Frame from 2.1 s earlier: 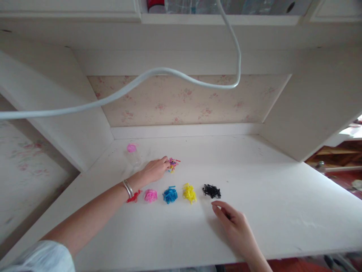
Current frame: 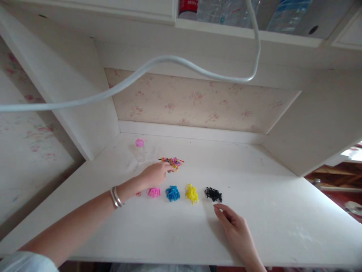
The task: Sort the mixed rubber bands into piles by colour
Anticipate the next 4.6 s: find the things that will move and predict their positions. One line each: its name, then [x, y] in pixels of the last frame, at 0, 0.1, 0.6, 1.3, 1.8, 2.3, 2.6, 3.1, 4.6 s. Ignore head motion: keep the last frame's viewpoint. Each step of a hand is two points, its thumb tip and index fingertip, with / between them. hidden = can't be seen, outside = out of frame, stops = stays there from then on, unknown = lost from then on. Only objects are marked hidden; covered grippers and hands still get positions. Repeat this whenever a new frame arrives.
yellow rubber band: hidden hidden hidden hidden hidden [174, 162] [188, 177] [189, 185] hidden
left hand: [164, 173]/[175, 173] [155, 171]/[166, 171] [107, 207]/[105, 210] [109, 208]/[107, 212] [111, 208]/[109, 212] [111, 208]/[109, 211] [113, 209]/[110, 211] [116, 209]/[113, 210] [162, 165]/[161, 167]
right hand: [217, 210]/[214, 209] [217, 209]/[214, 208] [179, 180]/[177, 182] [169, 164]/[168, 166] [167, 166]/[168, 168] [174, 162]/[174, 165] [191, 178]/[190, 181] [198, 187]/[196, 191] [220, 207]/[218, 206]

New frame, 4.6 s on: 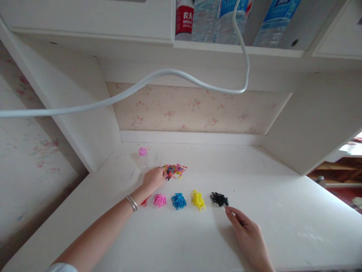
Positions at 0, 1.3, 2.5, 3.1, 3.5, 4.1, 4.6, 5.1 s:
yellow rubber band: [165, 173] [194, 191] hidden hidden hidden hidden hidden hidden
pink rubber band: hidden hidden hidden hidden [172, 168] [160, 184] [154, 201] hidden
left hand: [166, 173]/[165, 174] [192, 190]/[191, 195] [124, 218]/[118, 230] [126, 217]/[119, 231] [126, 218]/[119, 232] [126, 218]/[119, 232] [127, 220]/[120, 233] [129, 220]/[120, 233]
right hand: [228, 212]/[225, 211] [228, 212]/[225, 211] [173, 180]/[172, 182] [165, 175]/[168, 178] [172, 168]/[174, 175] [163, 184]/[162, 189] [159, 205]/[161, 209] [168, 211]/[165, 212]

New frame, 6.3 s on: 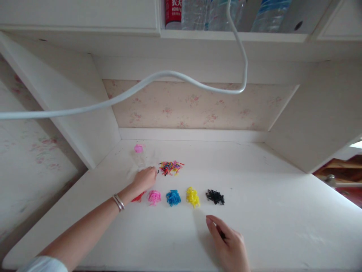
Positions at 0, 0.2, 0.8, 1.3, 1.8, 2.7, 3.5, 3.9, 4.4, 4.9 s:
black rubber band: [158, 172] [158, 172] [210, 188] [201, 182] [212, 187] [207, 187] stops
black rubber band: hidden hidden hidden hidden hidden hidden hidden hidden [173, 166] [195, 170]
left hand: [156, 173]/[156, 175] [155, 173]/[156, 175] [207, 193]/[206, 192] [198, 184]/[199, 187] [208, 186]/[209, 188] [127, 218]/[114, 233] [130, 217]/[119, 232] stops
right hand: [209, 223]/[205, 222] [208, 223]/[205, 222] [206, 222]/[202, 222] [205, 221]/[202, 222] [203, 220]/[200, 221] [198, 216]/[197, 220] [164, 175]/[167, 176] [165, 172]/[167, 176] [173, 168]/[174, 174] [198, 172]/[198, 173]

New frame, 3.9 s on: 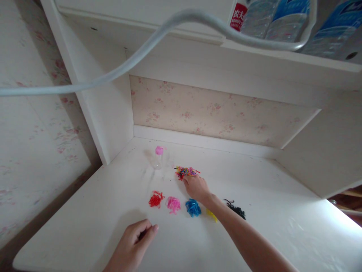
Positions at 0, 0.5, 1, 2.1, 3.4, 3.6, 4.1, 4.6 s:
black rubber band: hidden [194, 173] [221, 182] hidden hidden hidden hidden hidden
red rubber band: hidden hidden hidden hidden [183, 178] [182, 176] [167, 185] [157, 195]
left hand: [156, 226]/[144, 241] [157, 226]/[144, 241] [159, 226]/[146, 241] [179, 200]/[174, 209] [183, 179]/[182, 181] [182, 177]/[181, 178] [163, 186]/[163, 189] [153, 197]/[154, 199]
right hand: [185, 179]/[185, 183] [195, 175]/[195, 182] [226, 185]/[223, 185] [258, 222]/[253, 220] [258, 222]/[253, 221] [258, 223]/[253, 221] [257, 222]/[252, 221] [251, 211]/[248, 209]

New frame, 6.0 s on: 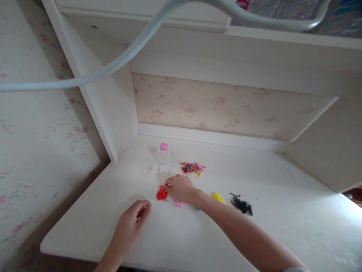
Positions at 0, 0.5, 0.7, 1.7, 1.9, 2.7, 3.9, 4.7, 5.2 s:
red rubber band: hidden [204, 167] [204, 167] [204, 167] [204, 167] [204, 167] [203, 168] [172, 185] [163, 185]
left hand: [150, 207]/[151, 207] [153, 203]/[153, 204] [167, 194]/[168, 196] [186, 171]/[186, 172] [176, 173]/[175, 174] [157, 185]/[158, 187] [143, 205]/[143, 203] [144, 205]/[145, 206] [144, 205]/[145, 206]
right hand: [170, 186]/[170, 190] [212, 192]/[208, 199] [230, 213]/[224, 211] [237, 224]/[229, 220] [236, 224]/[229, 222] [228, 208]/[222, 208] [203, 172]/[202, 172] [176, 180]/[175, 183] [170, 185]/[170, 188]

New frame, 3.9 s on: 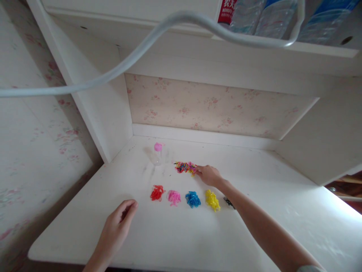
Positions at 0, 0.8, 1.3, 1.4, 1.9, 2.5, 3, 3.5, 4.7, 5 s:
red rubber band: [197, 167] [166, 184] [157, 185] [159, 183] [159, 183] [159, 183] [159, 183] [159, 183] hidden hidden
pink rubber band: hidden hidden hidden hidden hidden [193, 165] [167, 189] [165, 190] hidden hidden
left hand: [137, 205]/[137, 204] [138, 205]/[139, 206] [139, 206]/[139, 207] [139, 206]/[139, 207] [139, 207]/[139, 207] [140, 207]/[140, 209] [141, 207]/[142, 208] [142, 207]/[142, 209] [186, 172]/[183, 173] [184, 171]/[182, 171]
right hand: [198, 171]/[197, 171] [170, 180]/[170, 182] [165, 185]/[164, 188] [168, 182]/[167, 185] [203, 167]/[201, 166] [195, 165]/[193, 166] [170, 189]/[171, 193] [167, 188]/[168, 191] [233, 218]/[227, 219] [234, 219]/[228, 221]

